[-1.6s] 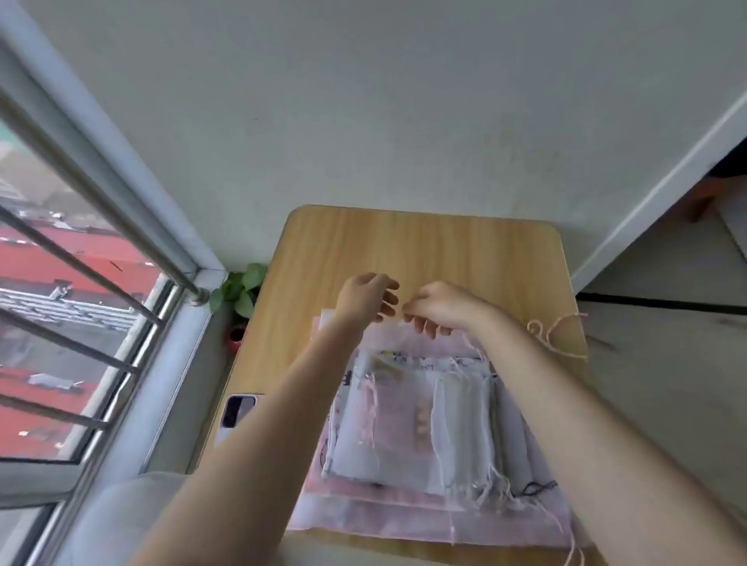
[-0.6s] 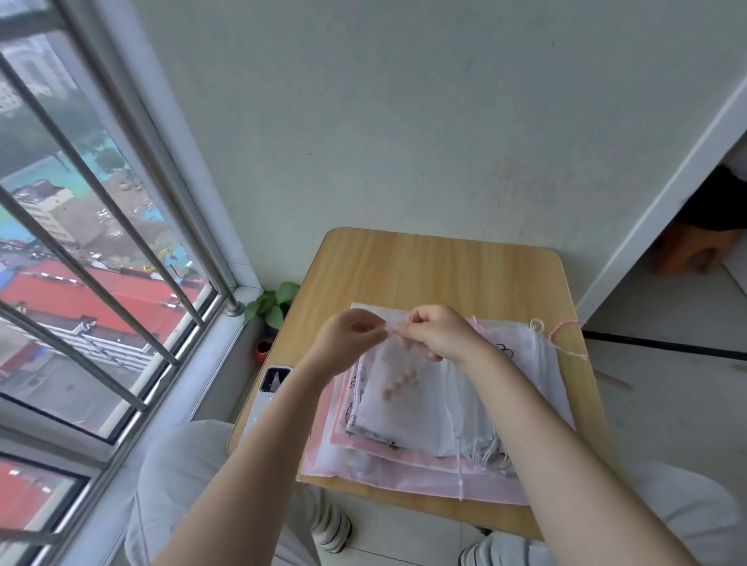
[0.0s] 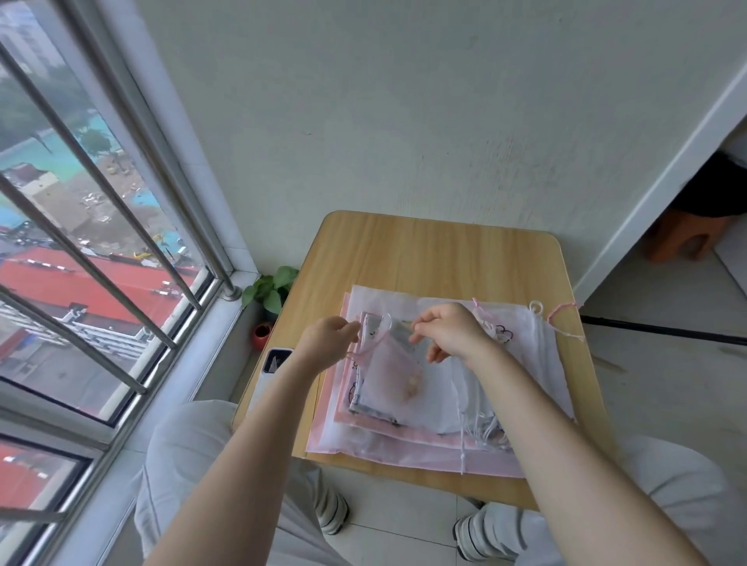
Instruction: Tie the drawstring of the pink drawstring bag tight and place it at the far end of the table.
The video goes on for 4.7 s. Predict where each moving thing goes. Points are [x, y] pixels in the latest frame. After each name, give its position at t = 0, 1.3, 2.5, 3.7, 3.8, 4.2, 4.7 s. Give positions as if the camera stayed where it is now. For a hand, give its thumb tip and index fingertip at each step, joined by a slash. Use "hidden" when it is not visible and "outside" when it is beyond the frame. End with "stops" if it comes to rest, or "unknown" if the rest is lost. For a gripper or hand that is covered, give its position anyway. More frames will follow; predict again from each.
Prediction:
small sheer pink drawstring bag: [391, 368] [394, 355] [360, 360] [384, 290] [390, 310] [386, 346] [377, 341]
left hand: [353, 323]/[356, 343] [367, 326]/[367, 329] [357, 327]/[349, 337] [333, 253]/[339, 259] [357, 285]/[367, 281] [393, 329]/[403, 336] [377, 313]/[390, 327]
right hand: [423, 328]/[415, 328] [402, 325]/[391, 317] [385, 338]/[375, 325] [423, 229]/[416, 228] [402, 256]/[395, 257] [379, 288]/[370, 291] [397, 329]/[385, 317]

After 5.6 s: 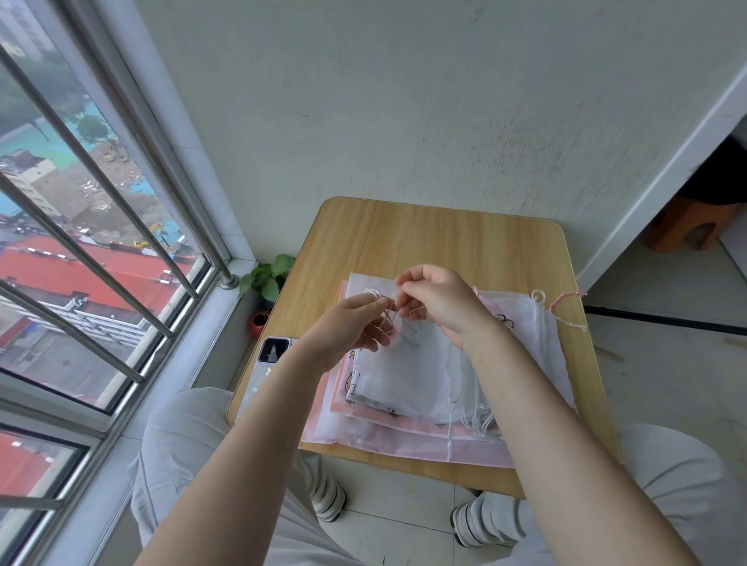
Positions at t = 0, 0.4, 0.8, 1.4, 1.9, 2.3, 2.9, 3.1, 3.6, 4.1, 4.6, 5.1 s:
small sheer pink drawstring bag: [389, 334] [387, 326] [386, 329] [379, 327] [381, 328] [373, 331] [369, 336] [363, 339] [365, 337] [369, 334] [375, 331] [380, 326]
left hand: [386, 302]/[397, 316] [386, 297]/[398, 311] [386, 301]/[399, 314] [376, 298]/[389, 299] [384, 316]/[388, 306] [376, 316]/[378, 308] [381, 307]/[378, 300] [381, 304]/[377, 298] [375, 303]/[375, 308] [368, 313]/[367, 324] [353, 323]/[352, 336] [360, 317]/[354, 333]
right hand: [409, 290]/[398, 286] [410, 295]/[392, 288] [406, 294]/[403, 297] [404, 307]/[398, 303] [412, 305]/[391, 290] [394, 309]/[384, 310] [380, 321]/[374, 319] [376, 317]/[375, 317] [404, 304]/[397, 305] [401, 297]/[400, 306] [441, 287]/[442, 292] [374, 313]/[396, 308]

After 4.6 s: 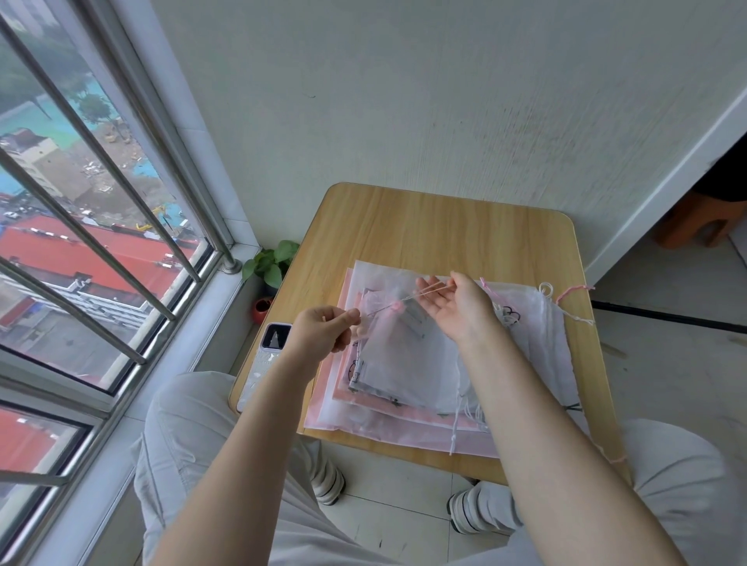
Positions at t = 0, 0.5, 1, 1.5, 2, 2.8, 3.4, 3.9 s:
small sheer pink drawstring bag: [379, 320] [385, 315] [381, 306] [378, 317] [380, 302] [381, 316] [378, 328] [377, 336]
left hand: [357, 311]/[356, 325] [365, 305]/[358, 322] [369, 300]/[370, 318] [378, 307]/[375, 326] [368, 301]/[376, 309] [375, 306]/[386, 310] [379, 313]/[391, 328] [375, 321]/[382, 336]
right hand: [447, 277]/[448, 282] [379, 302]/[401, 298] [391, 323]/[390, 320] [382, 310]/[387, 313] [384, 312]/[394, 295] [395, 313]/[395, 326] [388, 285]/[383, 266] [389, 324]/[384, 321]

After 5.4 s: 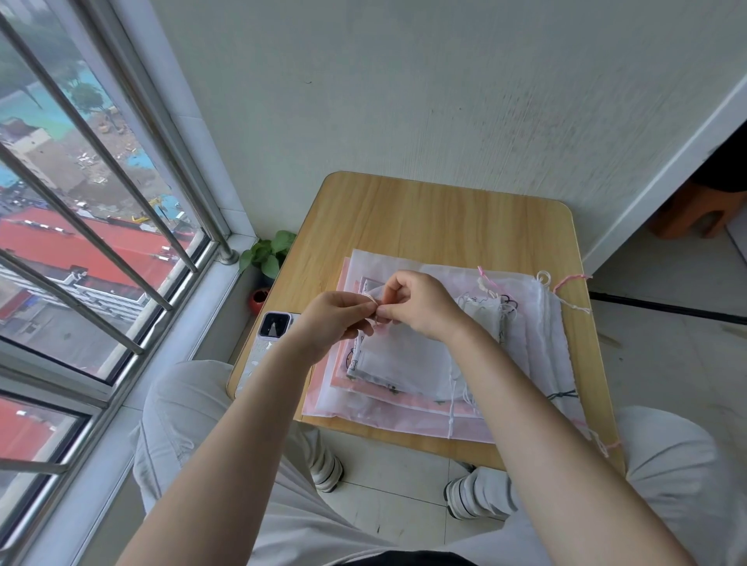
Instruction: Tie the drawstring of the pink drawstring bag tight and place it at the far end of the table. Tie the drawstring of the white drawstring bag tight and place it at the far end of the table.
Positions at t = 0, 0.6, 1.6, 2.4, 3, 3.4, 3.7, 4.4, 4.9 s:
small sheer pink drawstring bag: [377, 323] [382, 319] [384, 313] [379, 300] [381, 266] [406, 245] [425, 185] [417, 187] [417, 187]
white drawstring bag with packet inside: [404, 352] [404, 352] [404, 352] [404, 352] [404, 352] [404, 352] [404, 352] [411, 349] [424, 345]
left hand: [372, 308]/[381, 314] [377, 311]/[376, 311] [377, 305]/[376, 311] [377, 306]/[374, 307] [385, 267]/[380, 274] [399, 243]/[397, 253] [418, 203]/[402, 195] [454, 311]/[466, 287] [428, 269]/[414, 278]
right hand: [379, 314]/[387, 303] [383, 307]/[394, 301] [388, 300]/[388, 307] [383, 305]/[383, 309] [404, 235]/[395, 245] [427, 249]/[423, 251] [450, 206]/[450, 203] [473, 266]/[464, 272] [431, 260]/[443, 264]

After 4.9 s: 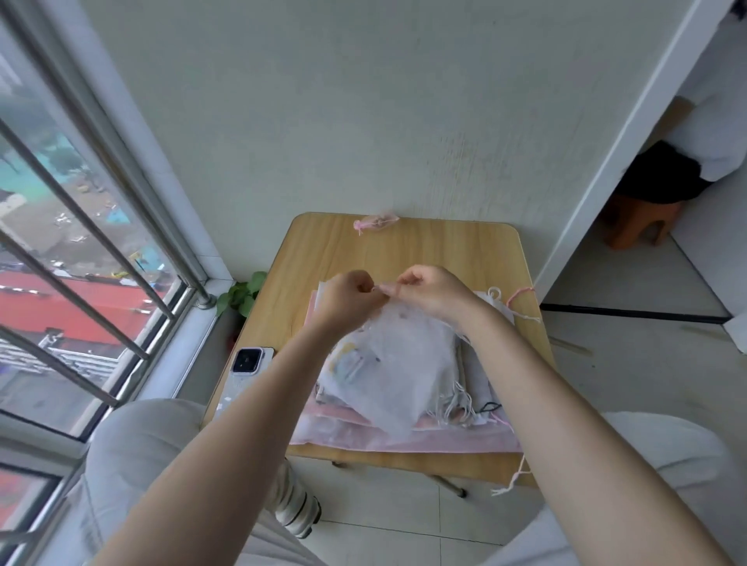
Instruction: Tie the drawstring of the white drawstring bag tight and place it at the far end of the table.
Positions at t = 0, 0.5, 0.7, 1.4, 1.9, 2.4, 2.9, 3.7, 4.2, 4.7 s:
white drawstring bag with packet inside: [388, 364] [371, 374] [368, 392] [362, 363] [361, 378] [362, 377] [360, 390] [367, 383] [367, 383] [372, 380]
left hand: [380, 292]/[367, 302] [325, 294]/[326, 316] [287, 307]/[294, 334] [295, 286]/[270, 291] [338, 305]/[339, 314] [339, 304]/[337, 320] [341, 302]/[348, 306] [356, 297]/[358, 305] [352, 297]/[355, 305] [352, 312]/[350, 303]
right hand: [379, 284]/[394, 286] [361, 285]/[381, 310] [376, 285]/[380, 315] [384, 274]/[399, 275] [346, 310]/[367, 319] [343, 305]/[351, 312] [350, 298]/[353, 304] [357, 303]/[361, 313] [367, 302]/[362, 315] [369, 300]/[361, 295]

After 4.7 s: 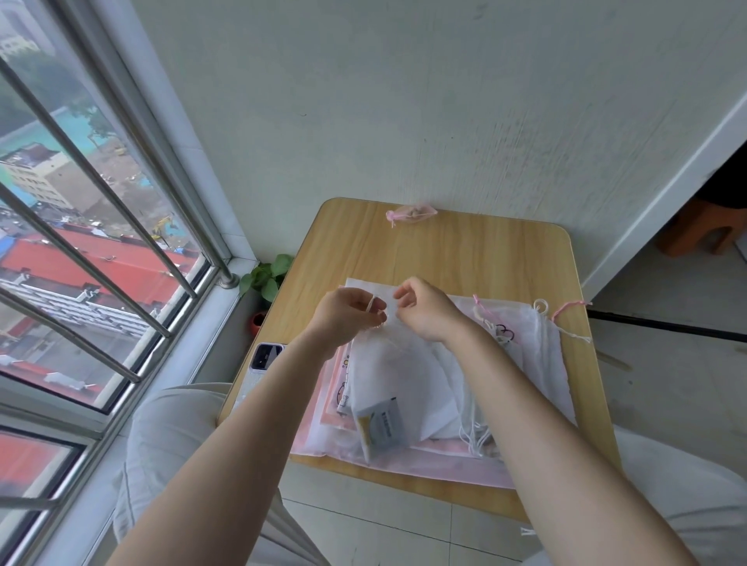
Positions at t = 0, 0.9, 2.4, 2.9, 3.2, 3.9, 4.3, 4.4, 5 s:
white drawstring bag with packet inside: [397, 390] [392, 400] [394, 393] [388, 399] [381, 404] [384, 405] [381, 403] [376, 405] [388, 404]
left hand: [382, 319]/[380, 309] [374, 315]/[371, 312] [356, 311]/[363, 324] [352, 288]/[355, 307] [352, 290]/[353, 309] [353, 295]/[354, 313] [360, 291]/[359, 307] [359, 292]/[357, 308] [373, 289]/[371, 307]
right hand: [401, 308]/[393, 301] [382, 325]/[385, 308] [418, 304]/[416, 320] [391, 322]/[388, 327] [417, 318]/[429, 327] [424, 291]/[428, 299] [411, 313]/[403, 329] [412, 317]/[420, 337] [389, 307]/[392, 325]

